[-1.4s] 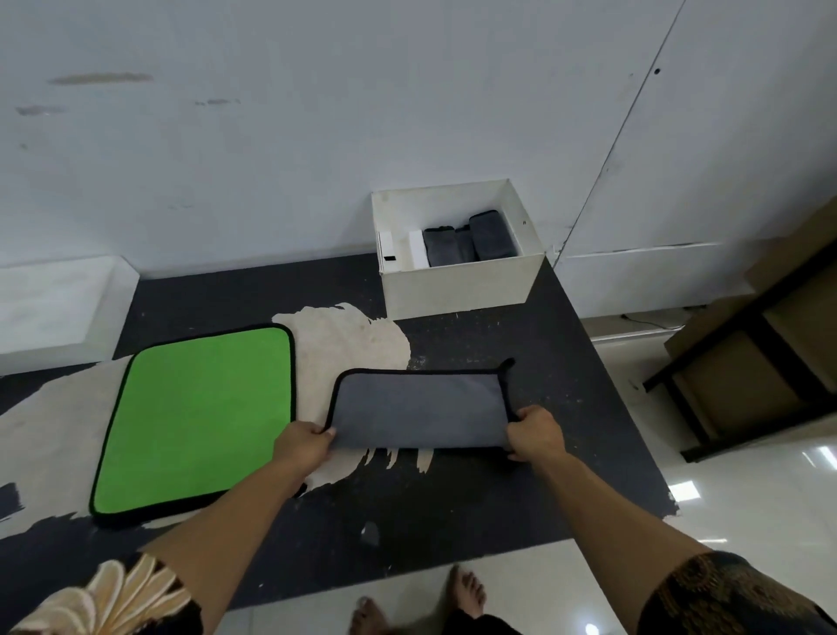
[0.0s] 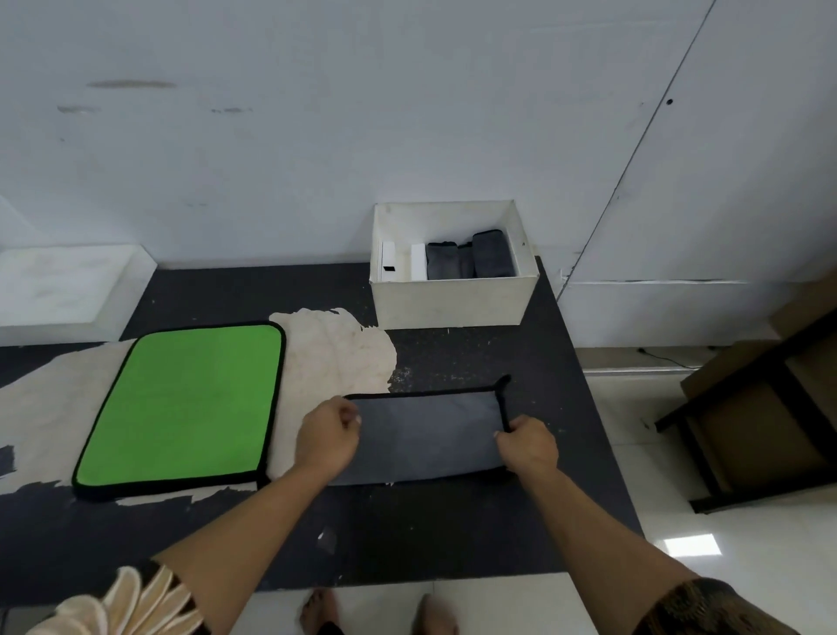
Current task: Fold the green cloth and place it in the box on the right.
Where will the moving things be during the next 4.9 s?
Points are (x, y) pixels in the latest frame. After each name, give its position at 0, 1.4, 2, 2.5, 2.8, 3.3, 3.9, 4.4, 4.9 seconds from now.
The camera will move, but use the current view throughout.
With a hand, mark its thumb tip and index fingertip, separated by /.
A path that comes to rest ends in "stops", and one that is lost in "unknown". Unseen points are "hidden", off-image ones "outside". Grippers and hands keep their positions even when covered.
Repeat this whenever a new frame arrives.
grey cloth with black trim: (421, 437) (375, 435) stops
left hand: (356, 421)/(356, 413) (334, 422)/(335, 431) (342, 433)/(329, 428) (338, 445)/(326, 418) (338, 444)/(326, 418) (342, 444)/(321, 405) (361, 460)/(337, 419) (363, 463)/(340, 421) (341, 451)/(315, 425)
right hand: (501, 435)/(505, 439) (420, 459)/(431, 441) (419, 462)/(432, 437) (409, 479)/(414, 466) (401, 473)/(411, 457) (394, 465)/(402, 457) (374, 452)/(390, 407) (377, 455)/(389, 408) (396, 447)/(417, 425)

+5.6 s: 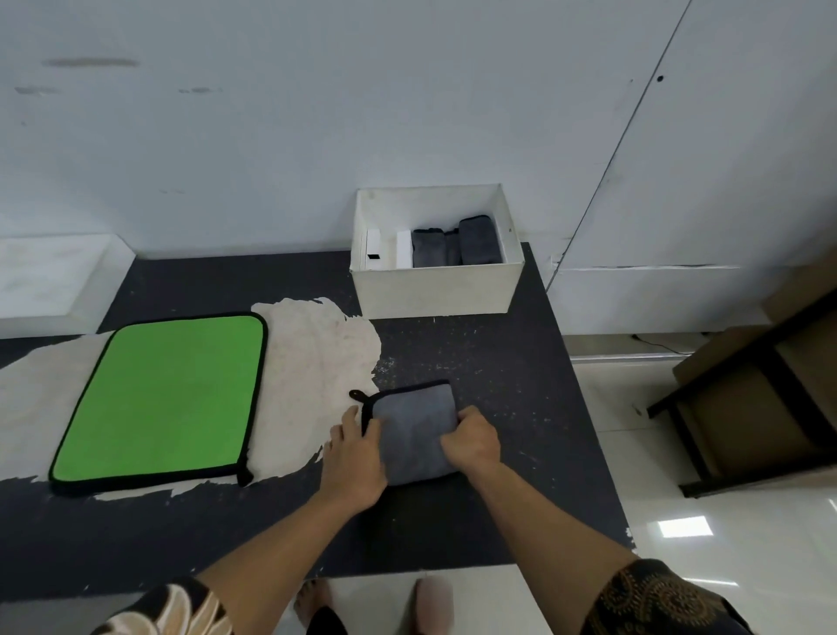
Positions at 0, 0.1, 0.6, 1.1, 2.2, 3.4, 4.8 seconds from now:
grey cloth with black trim: (413, 433) (416, 434) (412, 427) (391, 427) (387, 432) (382, 433) (392, 287)
left hand: (380, 462)/(380, 416) (377, 471)/(393, 418) (390, 477)/(420, 419) (387, 392)/(397, 416) (380, 408)/(369, 406) (374, 447)/(364, 441) (373, 283)/(366, 274)
right hand: (447, 436)/(454, 422) (446, 436)/(457, 418) (443, 433)/(452, 403) (401, 450)/(387, 416) (398, 481)/(380, 450) (387, 452)/(401, 431) (397, 274)/(412, 262)

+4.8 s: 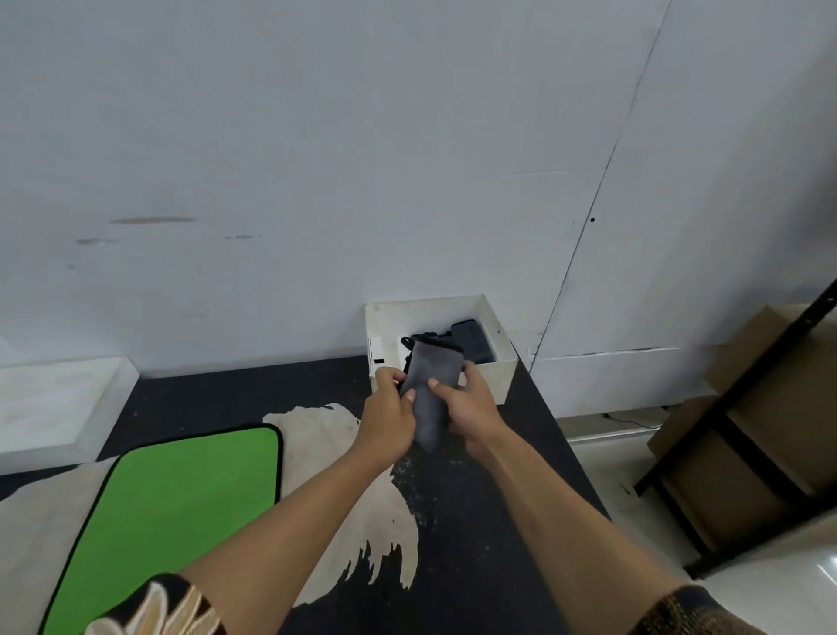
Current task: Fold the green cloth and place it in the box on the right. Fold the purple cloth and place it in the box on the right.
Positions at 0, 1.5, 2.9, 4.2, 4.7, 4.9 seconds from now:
grey cloth with black trim: (430, 390) (409, 353) stops
green cloth with grey back: (167, 530) (167, 530) (167, 530) (186, 523) stops
left hand: (411, 388)/(403, 381) (393, 356)/(379, 343) (273, 464)/(264, 429) (61, 621)/(34, 611) (53, 617)/(50, 606) (49, 603)/(70, 586)
right hand: (428, 378)/(438, 367) (414, 334)/(428, 323) (306, 458)/(338, 421) (245, 579)/(266, 540) (266, 578)/(264, 551) (267, 570)/(261, 550)

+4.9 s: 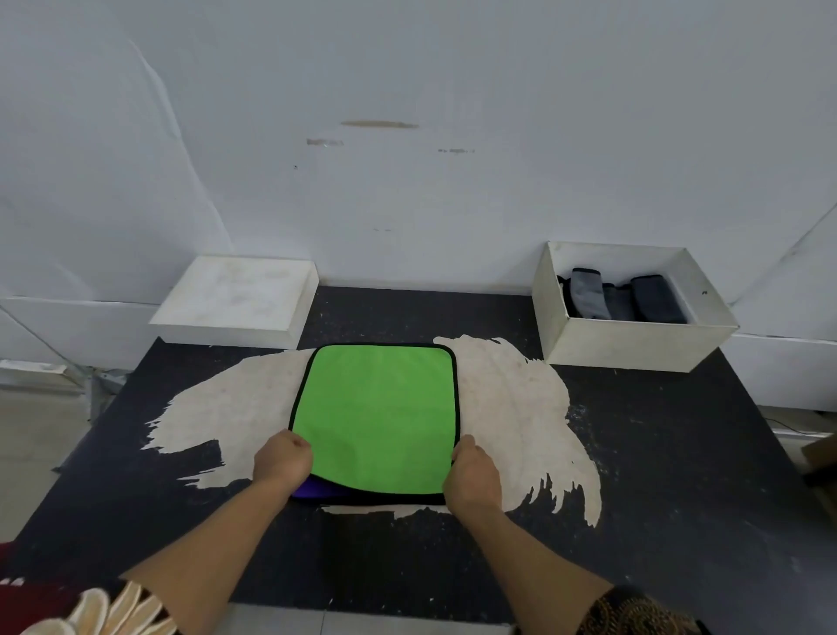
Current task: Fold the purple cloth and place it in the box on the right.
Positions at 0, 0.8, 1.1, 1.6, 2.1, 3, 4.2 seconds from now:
green cloth with grey back: (379, 416) (387, 404) (378, 395) (381, 394) (377, 395) (366, 380) (377, 351)
left hand: (296, 454)/(305, 445) (322, 421)/(328, 407) (304, 420)/(308, 411) (317, 420)/(315, 411) (317, 414)/(322, 405) (306, 372)/(307, 367) (309, 316)/(322, 287)
right hand: (467, 475)/(459, 456) (382, 466)/(395, 433) (438, 451)/(437, 441) (464, 419)/(470, 411) (468, 379)/(444, 394) (431, 377)/(435, 382) (468, 375)/(448, 377)

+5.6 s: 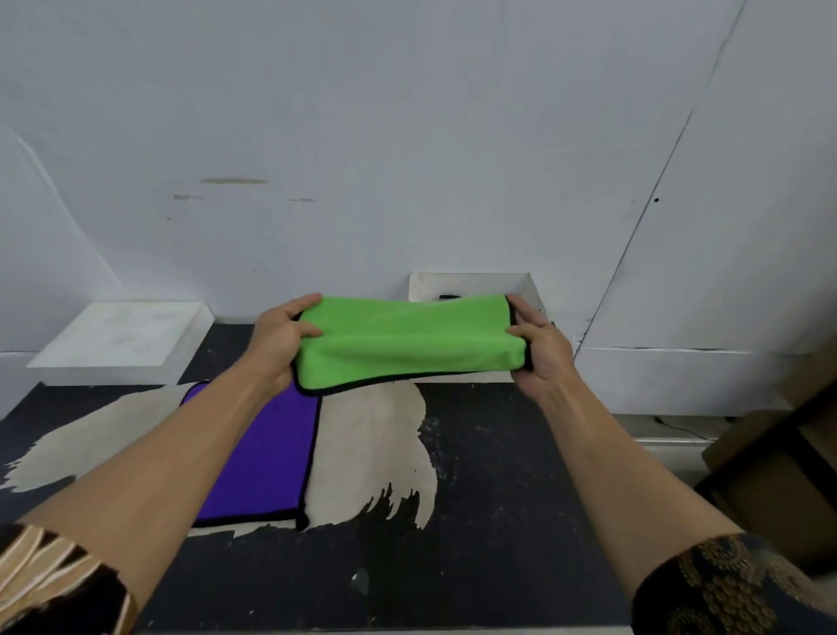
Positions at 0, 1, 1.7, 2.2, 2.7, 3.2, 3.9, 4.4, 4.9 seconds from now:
green cloth with grey back: (411, 340) (423, 481) (422, 481) (415, 491) (421, 466) (426, 451) (423, 447) (423, 450) (433, 461)
left hand: (320, 336)/(322, 298) (347, 542)/(334, 509) (357, 548)/(361, 543) (335, 562)/(342, 557) (352, 433)/(356, 434) (347, 424)/(348, 430) (350, 424)/(342, 425) (366, 449)/(340, 450) (360, 443)/(352, 463)
right hand: (504, 339)/(504, 300) (512, 513)/(510, 490) (495, 576)/(483, 542) (510, 577)/(506, 573) (512, 462)/(515, 460) (504, 423)/(504, 423) (499, 422)/(501, 411) (479, 447)/(507, 442) (516, 458)/(518, 464)

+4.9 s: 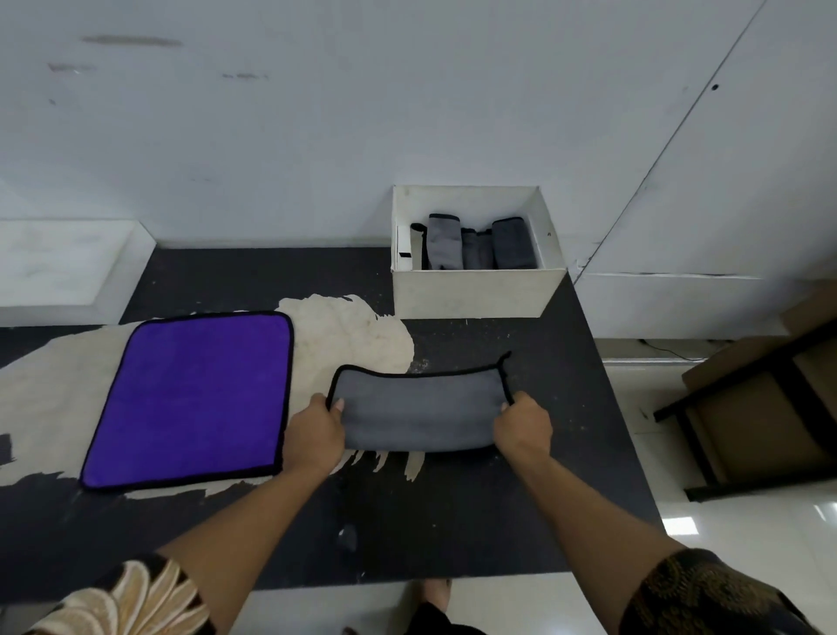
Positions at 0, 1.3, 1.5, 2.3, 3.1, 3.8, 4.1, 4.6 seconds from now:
green cloth with grey back: (420, 411) (444, 448) (445, 448) (420, 450) (397, 445) stops
left hand: (336, 395)/(329, 416) (354, 453)/(347, 454) (351, 448)/(356, 474) (430, 389)/(456, 414) (354, 430)/(350, 414) (367, 451)/(346, 429) (349, 444)/(340, 433) (352, 447)/(342, 425)
right hand: (510, 406)/(512, 411) (531, 457)/(541, 452) (527, 443)/(540, 448) (433, 426)/(433, 431) (434, 460)/(448, 439) (425, 458)/(436, 432) (420, 466)/(428, 433) (420, 475)/(426, 435)

